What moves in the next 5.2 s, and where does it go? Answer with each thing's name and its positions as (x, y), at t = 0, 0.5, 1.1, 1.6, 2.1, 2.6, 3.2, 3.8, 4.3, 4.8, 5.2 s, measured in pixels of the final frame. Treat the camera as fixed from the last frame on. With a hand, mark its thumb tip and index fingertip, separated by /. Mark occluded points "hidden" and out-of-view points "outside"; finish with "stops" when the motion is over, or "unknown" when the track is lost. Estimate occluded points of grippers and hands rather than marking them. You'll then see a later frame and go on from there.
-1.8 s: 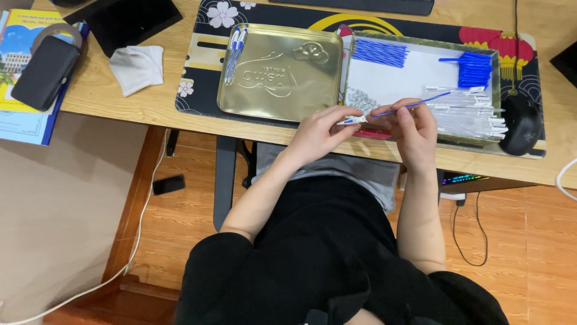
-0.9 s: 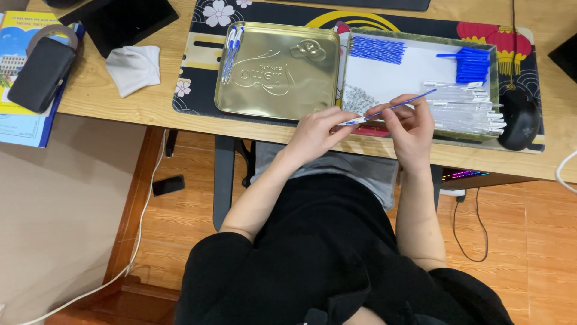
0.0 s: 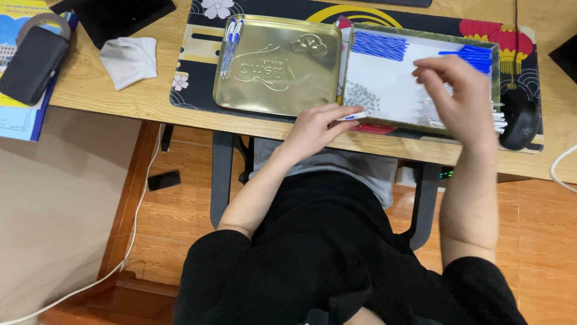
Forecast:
clear pen barrel with white clip: (347, 117) (342, 116) (341, 116) (343, 118) (342, 117) (348, 124) (350, 136) (345, 136) (343, 133) (349, 133) (354, 128)
blue pen plunger: hidden hidden hidden hidden hidden (425, 93) (382, 133) (377, 132) (373, 129) (365, 131) (366, 124)
left hand: (354, 124)/(362, 110) (350, 122)/(359, 106) (349, 123)/(358, 109) (350, 124)/(359, 112) (352, 124)/(357, 111) (355, 128)/(368, 111) (370, 140)/(376, 130) (369, 138)/(371, 131) (364, 133)/(367, 127) (361, 137)/(371, 121) (360, 130)/(370, 114)
right hand: (425, 71)/(414, 66) (454, 64)/(451, 60) (461, 64)/(460, 71) (471, 57)/(467, 58) (480, 52)/(476, 50) (439, 84)/(440, 84) (391, 129)/(396, 124) (388, 129)/(392, 126) (382, 129)/(384, 124) (365, 133)/(368, 127) (365, 126)/(367, 119)

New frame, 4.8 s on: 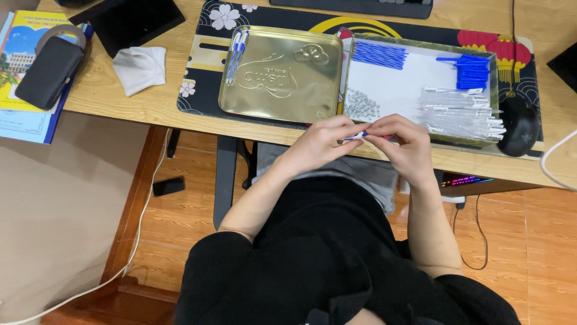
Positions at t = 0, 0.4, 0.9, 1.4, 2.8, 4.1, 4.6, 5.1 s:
clear pen barrel with white clip: (349, 137) (354, 132) (356, 128) (357, 125) (339, 125) (254, 43) (245, 39) (246, 40)
blue pen plunger: (365, 135) (366, 129) (366, 125) (362, 123) hidden hidden hidden hidden
left hand: (361, 141)/(371, 125) (360, 134)/(370, 119) (355, 129)/(363, 112) (358, 131)/(363, 114) (342, 112)/(349, 92) (259, 44)/(254, 37) (247, 42)/(243, 29) (250, 46)/(242, 32)
right hand: (365, 137)/(368, 131) (365, 130)/(367, 124) (367, 135)/(370, 124) (398, 129)/(394, 118) (505, 121)/(524, 103) (503, 118)/(520, 101) (505, 119)/(520, 101) (506, 114)/(533, 98)

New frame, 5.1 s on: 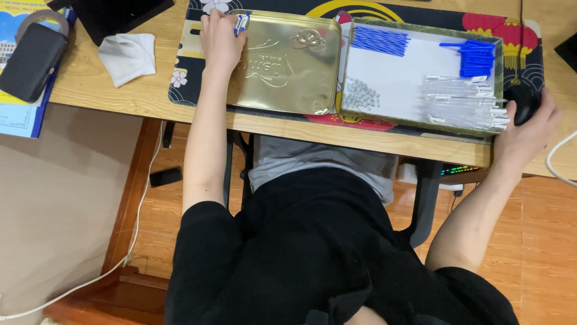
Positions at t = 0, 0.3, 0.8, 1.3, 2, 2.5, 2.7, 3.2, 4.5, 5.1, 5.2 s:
clear pen barrel with white clip: (241, 26) (241, 26) (242, 27) (239, 46) stops
clear pen barrel with white clip: hidden hidden hidden hidden hidden hidden hidden (460, 81) (365, 99) (322, 95) (326, 96)
left hand: (245, 32)/(236, 17) (244, 32)/(234, 28) (245, 33)/(237, 15) (341, 116)/(345, 85) (342, 117)/(352, 93) (343, 118)/(352, 96) (343, 116)/(352, 97) (343, 116)/(352, 96) (355, 101)/(362, 80) (332, 96)/(329, 98) (335, 97)/(332, 99)
right hand: (513, 105)/(543, 89) (515, 104)/(542, 91) (519, 104)/(539, 93) (547, 99)/(560, 90) (390, 74)/(386, 70) (432, 89)/(428, 82) (441, 94)/(433, 91) (449, 80)/(446, 82) (363, 106)/(358, 93) (364, 84)/(364, 88) (365, 83)/(366, 86)

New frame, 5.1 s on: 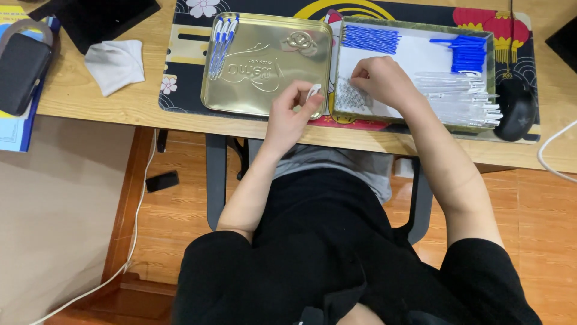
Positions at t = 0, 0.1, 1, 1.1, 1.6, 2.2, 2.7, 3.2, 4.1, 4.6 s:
clear pen barrel with white clip: (310, 95) (314, 96) (333, 109) (332, 111) (328, 109) (324, 104) (321, 107) (322, 107) (319, 98) (316, 103)
left hand: (320, 96)/(318, 97) (323, 96)/(320, 98) (339, 111)/(346, 100) (338, 115)/(347, 105) (338, 114)/(343, 102) (333, 108)/(337, 99) (331, 110)/(335, 103) (332, 110)/(336, 102) (328, 103)/(334, 89) (326, 103)/(337, 88)
right hand: (353, 81)/(354, 85) (354, 80)/(355, 83) (351, 98)/(346, 94) (349, 100)/(345, 97) (342, 109)/(339, 99) (342, 72)/(341, 72) (369, 44)/(371, 43) (374, 41)/(371, 42) (385, 34)/(386, 37) (362, 88)/(359, 86)

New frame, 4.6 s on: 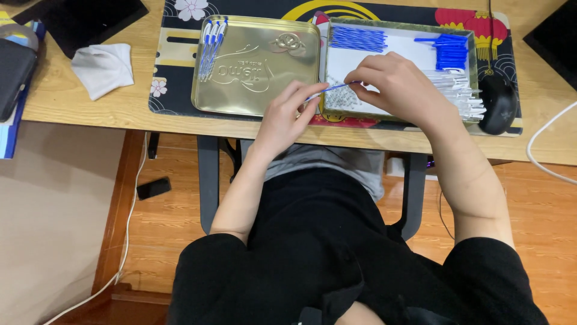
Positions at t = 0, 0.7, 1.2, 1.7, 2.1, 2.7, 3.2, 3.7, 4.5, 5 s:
clear pen barrel with white clip: (307, 101) (310, 105) (296, 101) (304, 102) (306, 98) (287, 99) (291, 104) (295, 111) (330, 122) (328, 120)
thin blue ink refill: (337, 87) (330, 100) hidden hidden hidden hidden hidden hidden hidden hidden
left hand: (317, 100)/(327, 86) (322, 107)/(327, 94) (306, 99)/(315, 92) (312, 101)/(321, 96) (312, 98)/(321, 85) (283, 80)/(284, 69) (291, 85)/(295, 73) (302, 94)/(308, 82) (345, 118)/(352, 107) (347, 120)/(351, 113)
right hand: (351, 85)/(348, 84) (341, 99)/(337, 99) (486, 53)/(482, 50) (488, 83)/(491, 74) (460, 48)/(457, 40) (434, 49)/(432, 56) (440, 51)/(435, 53) (447, 32)/(439, 32) (378, 96)/(380, 92) (371, 97)/(373, 94)

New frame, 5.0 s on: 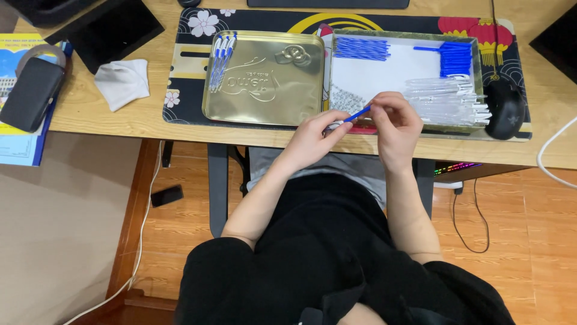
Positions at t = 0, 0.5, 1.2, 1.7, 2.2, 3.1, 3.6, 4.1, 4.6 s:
clear pen barrel with white clip: (332, 125) (327, 119) (328, 116) (330, 116) (336, 115) (337, 110) (349, 113) (348, 116) (344, 110)
left hand: (350, 125)/(354, 119) (343, 117)/(350, 111) (342, 116)/(345, 109) (342, 118)/(344, 111) (339, 119)/(345, 99) (328, 111)/(336, 104) (340, 118)/(348, 109) (341, 118)/(346, 111) (338, 115)/(343, 106)
right hand: (373, 104)/(375, 100) (364, 110)/(362, 103) (358, 110)/(362, 105) (358, 112)/(358, 106) (356, 110)/(356, 106) (360, 108)/(355, 99) (378, 102)/(363, 105) (373, 108)/(354, 109) (370, 109)/(350, 102)

